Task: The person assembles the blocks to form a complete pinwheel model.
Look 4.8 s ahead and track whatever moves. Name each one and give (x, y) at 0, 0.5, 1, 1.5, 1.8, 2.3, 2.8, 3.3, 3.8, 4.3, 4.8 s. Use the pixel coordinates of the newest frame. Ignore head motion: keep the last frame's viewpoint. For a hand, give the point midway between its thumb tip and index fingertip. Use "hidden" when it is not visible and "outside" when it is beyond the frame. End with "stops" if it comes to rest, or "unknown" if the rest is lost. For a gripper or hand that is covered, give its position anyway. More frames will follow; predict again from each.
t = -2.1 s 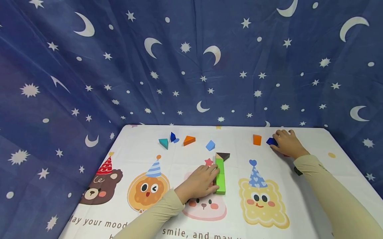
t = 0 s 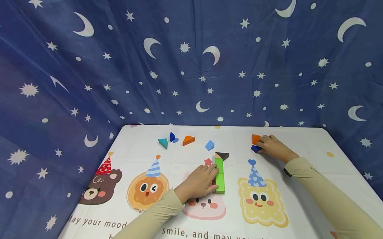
dark blue triangular block: (256, 149) (244, 148) (233, 148) (225, 148) (220, 150) stops
right hand: (257, 150) (245, 149) (234, 149) (226, 148) (222, 148) (219, 149) (219, 151) (219, 150) (216, 147) (220, 149) (220, 150)

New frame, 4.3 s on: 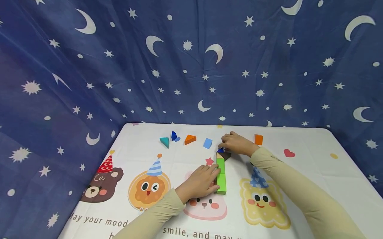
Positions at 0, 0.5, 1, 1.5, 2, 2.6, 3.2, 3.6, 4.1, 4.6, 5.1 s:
orange triangular block: (259, 139) (259, 139) (259, 139) (259, 139) (259, 139) (258, 141) (260, 141) (265, 142) (265, 142) (266, 143) (256, 143)
right hand: (222, 149) (222, 150) (221, 150) (236, 141) (259, 139) (259, 137) (262, 137) (267, 142) (268, 140) (268, 140) (260, 139)

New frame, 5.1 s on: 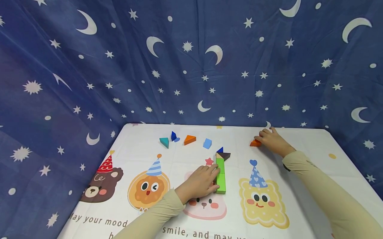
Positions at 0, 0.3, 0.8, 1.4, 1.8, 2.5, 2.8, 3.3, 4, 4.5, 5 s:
orange triangular block: (256, 143) (248, 143) (236, 142) (225, 143) (222, 144) (220, 143) (220, 142) (220, 142) (220, 143) stops
right hand: (259, 140) (252, 139) (239, 140) (227, 141) (224, 140) (221, 141) (222, 147) (220, 150) (221, 143) stops

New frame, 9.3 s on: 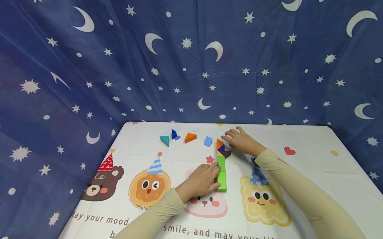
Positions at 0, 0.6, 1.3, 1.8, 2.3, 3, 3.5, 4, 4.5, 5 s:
left hand: (220, 176) (220, 175) (217, 171) (216, 169) (211, 163) (196, 140) (207, 137) (211, 139) (209, 138) (206, 139)
right hand: (225, 142) (225, 147) (223, 166) (221, 177) stops

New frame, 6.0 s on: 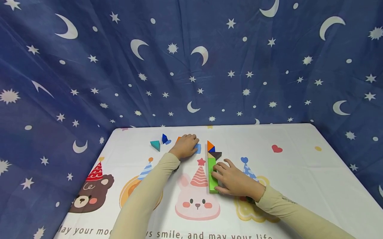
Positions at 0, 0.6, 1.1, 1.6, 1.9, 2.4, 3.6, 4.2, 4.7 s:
light blue triangular block: (197, 149) (198, 150) (199, 150) (198, 151) (201, 151) (201, 151) (199, 150) (204, 150) (205, 149)
left hand: (198, 145) (197, 146) (200, 147) (196, 145) (196, 145) (201, 148) (199, 149) (203, 149) (205, 149)

